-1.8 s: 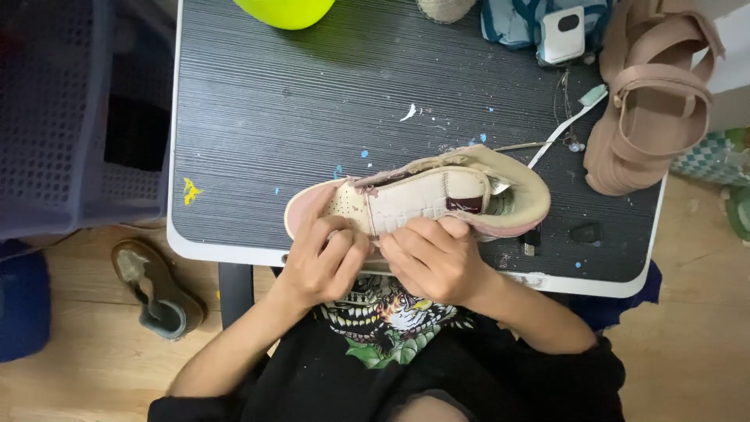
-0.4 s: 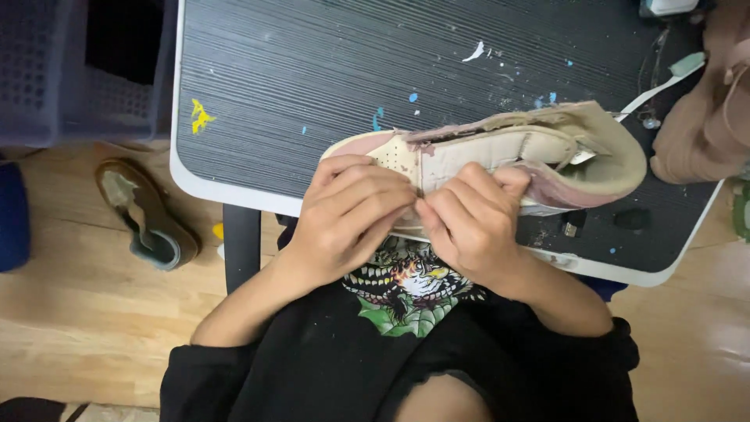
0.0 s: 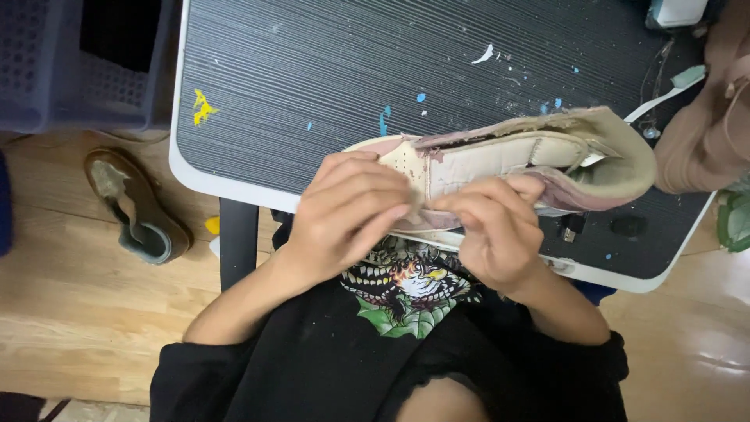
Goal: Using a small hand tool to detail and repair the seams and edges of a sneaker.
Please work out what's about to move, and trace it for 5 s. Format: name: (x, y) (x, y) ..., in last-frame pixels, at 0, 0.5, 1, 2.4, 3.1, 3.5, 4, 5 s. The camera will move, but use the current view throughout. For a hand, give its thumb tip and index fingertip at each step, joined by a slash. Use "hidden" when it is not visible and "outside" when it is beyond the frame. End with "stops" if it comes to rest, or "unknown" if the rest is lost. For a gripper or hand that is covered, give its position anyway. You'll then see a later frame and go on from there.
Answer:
pink and cream high-top sneaker: (486, 173) (489, 181) (613, 190) (514, 166) (520, 151) (530, 159) (527, 157) (520, 159)
left hand: (408, 210)/(411, 209) (384, 184)/(390, 146) (415, 154)/(390, 87) (376, 148)/(397, 136) (499, 200)/(472, 197) (425, 170)/(498, 126) (434, 179)/(485, 181) (389, 171)/(409, 167)
right hand: (466, 202)/(440, 204) (488, 245)/(546, 201) (710, 308)/(682, 311) (567, 180)/(606, 181) (554, 144)/(585, 151) (542, 149)/(578, 158) (545, 161)/(575, 166) (476, 196)/(518, 180)

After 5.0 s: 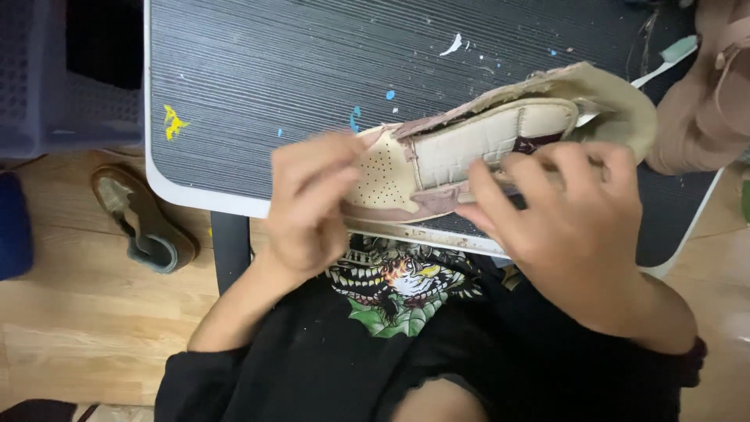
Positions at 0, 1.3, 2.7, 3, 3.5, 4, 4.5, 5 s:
pink and cream high-top sneaker: (483, 150) (450, 231) (441, 220) (434, 217) stops
left hand: (344, 172)/(357, 168) (437, 233)/(439, 160) (456, 198)/(462, 205) (454, 195)/(457, 204) (446, 185)/(456, 194) (447, 186)/(456, 199) (451, 192)/(456, 202) (449, 195)/(456, 205)
right hand: (444, 191)/(481, 173) (466, 203)/(438, 195) (463, 215)/(493, 247) (461, 236)/(471, 254) (450, 236)/(465, 255) (467, 232)/(481, 255) (458, 230)/(465, 252) (458, 234)/(461, 254)

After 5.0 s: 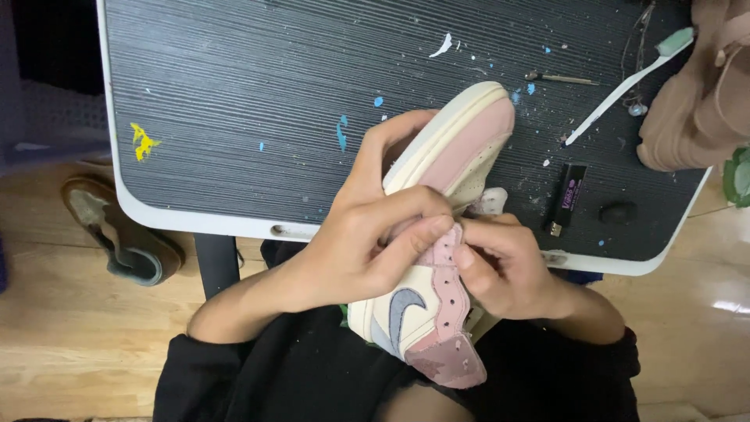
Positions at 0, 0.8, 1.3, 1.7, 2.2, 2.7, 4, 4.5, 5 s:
pink and cream high-top sneaker: (429, 237) (432, 235) (432, 235) (436, 234) (440, 234) (442, 231) stops
left hand: (445, 222)/(451, 227) (389, 203)/(444, 195) (393, 206)/(452, 187) (399, 207)/(456, 191) (405, 209)/(462, 193) (409, 204)/(463, 187) (415, 201)/(469, 186) (414, 205)/(471, 188) (420, 206)/(474, 191)
right hand: (453, 252)/(457, 267) (455, 239)/(453, 251) (454, 218)/(474, 250) (451, 224)/(476, 249) (451, 223)/(486, 246) (457, 219)/(481, 242) (469, 213)/(470, 219) (475, 208)/(488, 229) (483, 211)/(493, 233)

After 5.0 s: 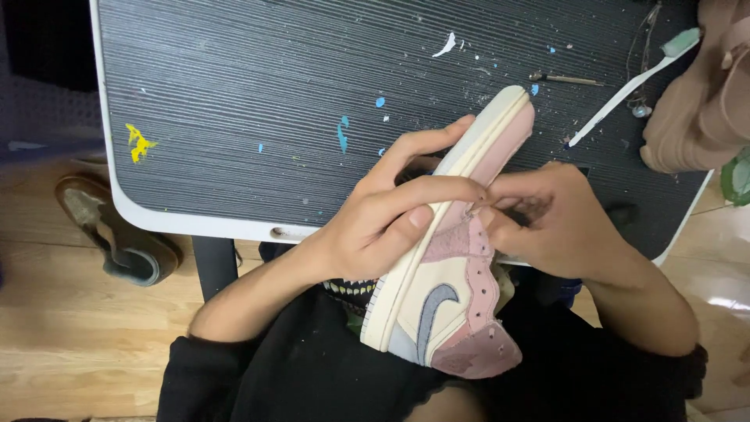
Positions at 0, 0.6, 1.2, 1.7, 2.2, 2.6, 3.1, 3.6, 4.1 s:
pink and cream high-top sneaker: (449, 238) (449, 238) (461, 242) (435, 213) (442, 231) (471, 216) (439, 210) stops
left hand: (423, 210)/(478, 194) (424, 209)/(479, 191) (414, 217)/(449, 194) unknown
right hand: (485, 213)/(495, 235) (489, 211)/(491, 227) (456, 231)/(436, 205) (416, 206)/(429, 212) (488, 209)/(478, 222) (474, 198)/(475, 227) (439, 237)/(434, 224) (423, 233)/(449, 236) (431, 234)/(445, 232)

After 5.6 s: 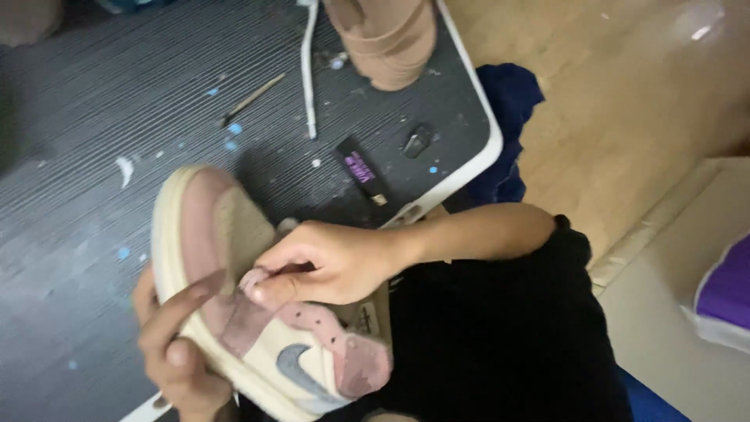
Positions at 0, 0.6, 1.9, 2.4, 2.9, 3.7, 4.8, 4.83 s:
pink and cream high-top sneaker: (258, 311) (242, 299) (234, 307) (231, 313) (236, 312) (235, 304) (229, 312) (229, 312)
left hand: (179, 344)/(203, 287) (136, 360)/(200, 281) (120, 372)/(188, 288) (125, 369)/(194, 286) (137, 367)/(207, 283) (127, 365)/(195, 283) (123, 369)/(188, 286) (123, 368)/(185, 287)
right hand: (257, 293)/(292, 296) (292, 269)/(296, 281) (289, 260)/(277, 249) (260, 281)/(269, 289) (259, 272)/(280, 285) (298, 307)/(316, 305) (263, 250)/(263, 256) (266, 258)/(262, 260)

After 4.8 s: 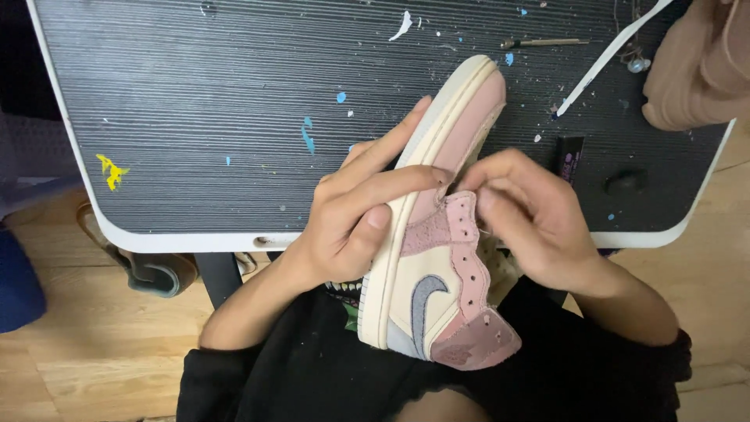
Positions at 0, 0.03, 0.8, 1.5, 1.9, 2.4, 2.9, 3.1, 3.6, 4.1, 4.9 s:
pink and cream high-top sneaker: (437, 220) (437, 220) (438, 221) (438, 223) (431, 230) (491, 226) (415, 247) (361, 153) (385, 102) (389, 90) (378, 85)
left hand: (378, 208)/(438, 175) (378, 208)/(437, 175) (380, 211)/(439, 177) (380, 212)/(442, 178) (375, 215)/(437, 179) (369, 268)/(359, 241) (357, 364)/(296, 237) (357, 253)/(282, 209) (351, 169)/(329, 181) (332, 169)/(324, 188) (344, 200)/(330, 152)
right hand: (485, 188)/(464, 192) (481, 196)/(463, 194) (473, 230)/(461, 221) (457, 233)/(466, 239) (489, 292)/(457, 248) (550, 318)/(509, 279) (492, 247)/(492, 185) (417, 213)/(419, 189) (449, 95)/(457, 22) outside/(459, 2) outside

